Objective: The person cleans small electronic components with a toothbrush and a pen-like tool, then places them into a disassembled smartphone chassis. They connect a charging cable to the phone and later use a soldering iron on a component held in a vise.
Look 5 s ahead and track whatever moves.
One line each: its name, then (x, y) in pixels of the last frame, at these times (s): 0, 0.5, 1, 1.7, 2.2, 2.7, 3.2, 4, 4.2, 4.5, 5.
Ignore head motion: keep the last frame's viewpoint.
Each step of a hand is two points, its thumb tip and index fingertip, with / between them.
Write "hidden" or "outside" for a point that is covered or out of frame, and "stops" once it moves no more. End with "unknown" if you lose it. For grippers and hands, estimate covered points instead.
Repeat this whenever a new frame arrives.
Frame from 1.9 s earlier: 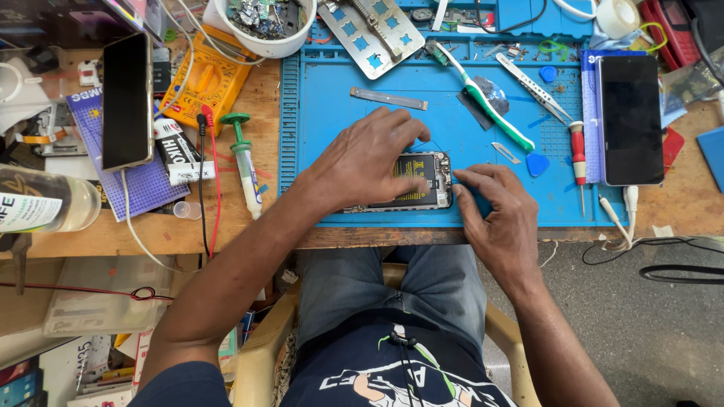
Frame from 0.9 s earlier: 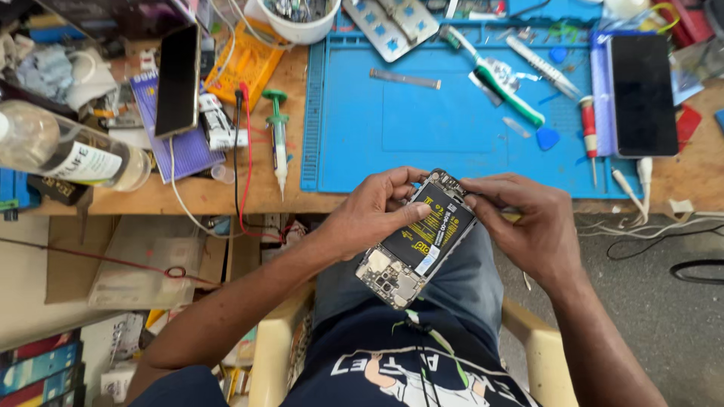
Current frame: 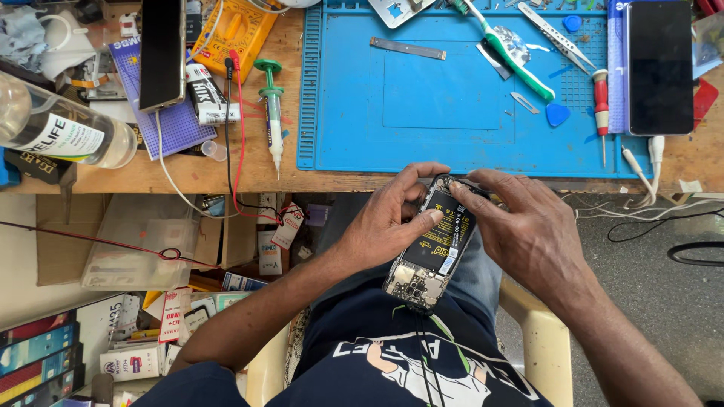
disassembled smartphone: (434, 243) (436, 251) (431, 257) (420, 166) (382, 136) (387, 122) (396, 120) (410, 104) stops
flat flex ribbon cable: (408, 49) (408, 49) (408, 49) (408, 49) (404, 47) (463, 43) (462, 111) (431, 121) stops
left hand: (441, 216)/(447, 171) (437, 222)/(447, 185) (435, 213)/(434, 191) (362, 145)/(370, 125) (318, 151)/(314, 112) (338, 143)/(330, 96) (343, 138)/(333, 90) (372, 145)/(360, 98) (372, 145)/(361, 98) (373, 142)/(361, 97) (382, 141)/(364, 97)
right hand: (476, 214)/(454, 189) (457, 204)/(459, 192) (453, 218)/(456, 203) (508, 114)/(505, 96) (437, 60)/(428, 55) (476, 88)/(456, 73) (458, 144)/(452, 126) (402, 138)/(401, 119) (402, 131)/(400, 112) (398, 133)/(396, 117) (399, 134)/(397, 119)

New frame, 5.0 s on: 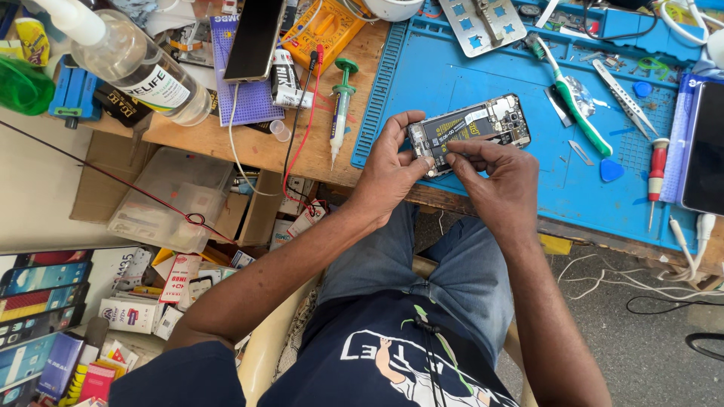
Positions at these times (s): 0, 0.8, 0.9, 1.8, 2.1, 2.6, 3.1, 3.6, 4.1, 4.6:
disassembled smartphone: (468, 133) (469, 137) (470, 137) (464, 132) (461, 131) (472, 128) (485, 113) (500, 112) (500, 106) (491, 100)
flat flex ribbon cable: (473, 153) (468, 156) (464, 157) (441, 157) (439, 155) (467, 151) (491, 144) (504, 144) (505, 140) (478, 189)
left hand: (432, 160)/(424, 116) (434, 163)/(424, 119) (435, 163)/(425, 119) (425, 161)/(426, 115) (424, 162)/(426, 114) (429, 156)/(422, 116) (456, 174)/(432, 139) (461, 178)/(449, 138) (469, 179)/(463, 139) (469, 170)/(459, 129)
right hand: (450, 157)/(451, 143) (480, 176)/(475, 151) (471, 185)/(453, 163) (454, 180)/(431, 163) (454, 181)/(430, 162) (467, 181)/(462, 151) (473, 173)/(508, 128) (476, 180)/(514, 139) (486, 180)/(515, 136) (482, 167)/(513, 123)

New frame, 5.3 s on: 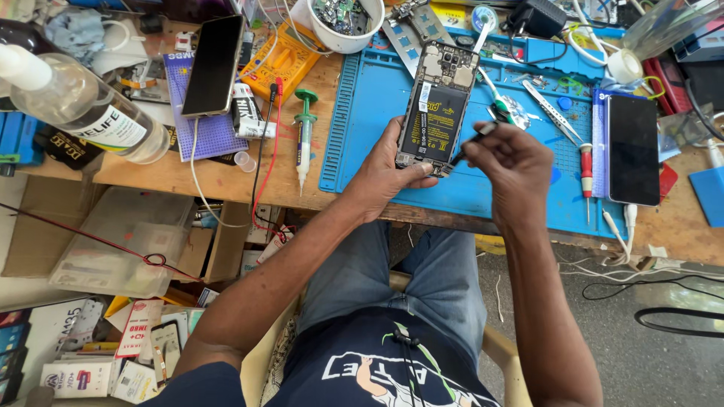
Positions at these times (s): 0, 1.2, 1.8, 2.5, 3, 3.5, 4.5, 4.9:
disassembled smartphone: (437, 109) (434, 107) (437, 108) (436, 112) (443, 123) (437, 150) stops
flat flex ribbon cable: (475, 140) (449, 126) (452, 130) (449, 130) (454, 148) (451, 163) stops
left hand: (430, 167)/(423, 121) (434, 165)/(422, 122) (427, 164)/(421, 122) (433, 168)/(422, 125) (435, 177)/(425, 136) (443, 174)/(433, 138) (441, 178)/(429, 142) (445, 178)/(430, 143)
right hand: (471, 148)/(480, 136) (441, 158)/(475, 110) (434, 166)/(466, 111) (437, 166)/(469, 109) (463, 121)/(474, 93) (472, 131)/(464, 123) (464, 136)/(462, 121) (464, 135)/(462, 123)

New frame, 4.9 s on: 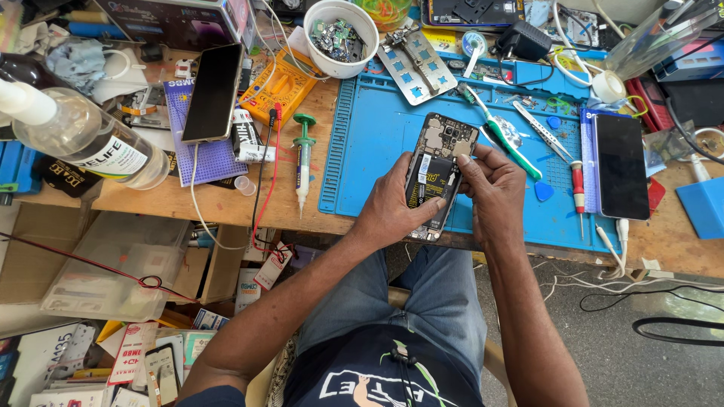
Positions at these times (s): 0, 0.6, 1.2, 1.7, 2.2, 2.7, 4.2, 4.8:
disassembled smartphone: (439, 175) (439, 181) (435, 181) (402, 169) (434, 277) (438, 276) (437, 271) (424, 285)
flat flex ribbon cable: (449, 189) (449, 194) (445, 192) (420, 162) (420, 267) hidden (423, 267) hidden
left hand: (445, 201)/(429, 166) (451, 213)/(432, 169) (443, 205)/(426, 164) (409, 210)/(397, 164) (427, 253)/(437, 247) (437, 258)/(438, 245) (439, 243)/(445, 232) (425, 242)/(428, 245)
right hand: (462, 158)/(459, 146) (459, 161)/(461, 148) (453, 158)/(452, 147) (450, 210)/(469, 167) (452, 230)/(451, 191) (454, 241)/(455, 215) (491, 236)/(492, 206) (578, 298)/(586, 284)

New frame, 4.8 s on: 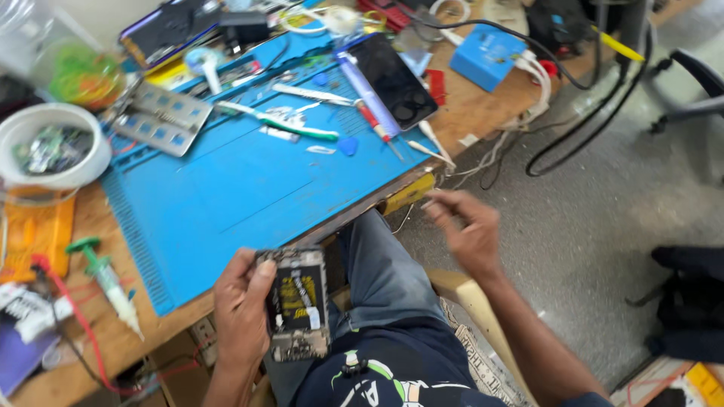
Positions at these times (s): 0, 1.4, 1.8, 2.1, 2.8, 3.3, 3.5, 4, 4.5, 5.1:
disassembled smartphone: (294, 303) (336, 287) (335, 300) (330, 308) (328, 323) (374, 319) (398, 322) (448, 322) (446, 254) (375, 161)
white multi-head charging cable: (446, 159) (454, 178) (383, 259) (377, 264) (362, 271) (430, 250) (454, 257) (498, 257) (499, 275) (417, 246)
left hand: (268, 266)/(273, 265) (323, 253)/(326, 251) (349, 266)/(351, 267) (347, 273)/(349, 275) (350, 283)/(347, 289) (376, 271)/(377, 273) (393, 277)/(395, 262) (420, 281)/(423, 283) (445, 264)/(445, 253) (383, 219)/(376, 209)
right hand: (432, 206)/(429, 191) (456, 145)/(457, 133) (396, 264)/(378, 253) (392, 271)/(375, 263) (383, 318)/(367, 285) (399, 312)/(392, 308) (427, 321)/(422, 318) (482, 319)/(482, 317) (481, 275)/(491, 258) (400, 210)/(394, 195)

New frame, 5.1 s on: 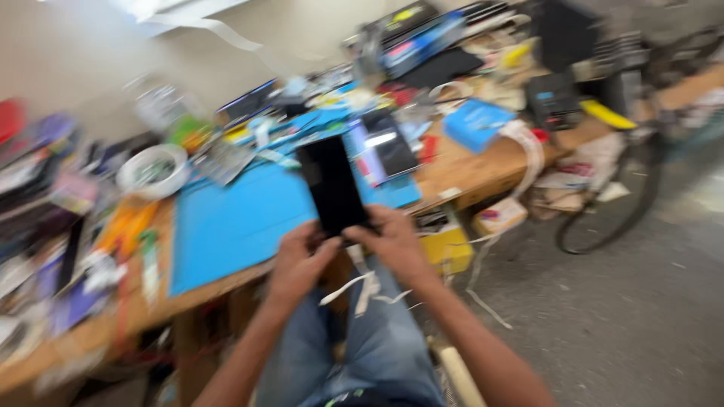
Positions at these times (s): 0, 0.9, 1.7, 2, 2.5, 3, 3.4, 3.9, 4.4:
disassembled smartphone: (334, 187) (314, 178) (315, 180) (312, 181) (302, 181) (306, 179) (308, 183) (307, 314) (323, 343)
white multi-head charging cable: (366, 275) (367, 249) (371, 249) (368, 249) (359, 250) (354, 251) (348, 252) (352, 248) (375, 256)
blue USB charger box: (476, 123) (476, 123) (476, 123) (476, 123) (477, 121) (449, 134) stops
left hand: (337, 242)/(335, 233) (324, 221)/(322, 210) (324, 224)/(322, 212) (323, 223)/(322, 212) (316, 221)/(315, 217) (319, 224)/(314, 227) (317, 228)/(313, 230) (319, 277)/(321, 263) (319, 284)/(331, 284)
right hand: (350, 233)/(351, 221) (338, 212)/(337, 202) (340, 214)/(339, 201) (338, 217)/(337, 203) (475, 150)/(509, 108) (444, 162)/(491, 119) (355, 228)/(357, 204) (353, 290)/(347, 284) (363, 321)/(360, 314)

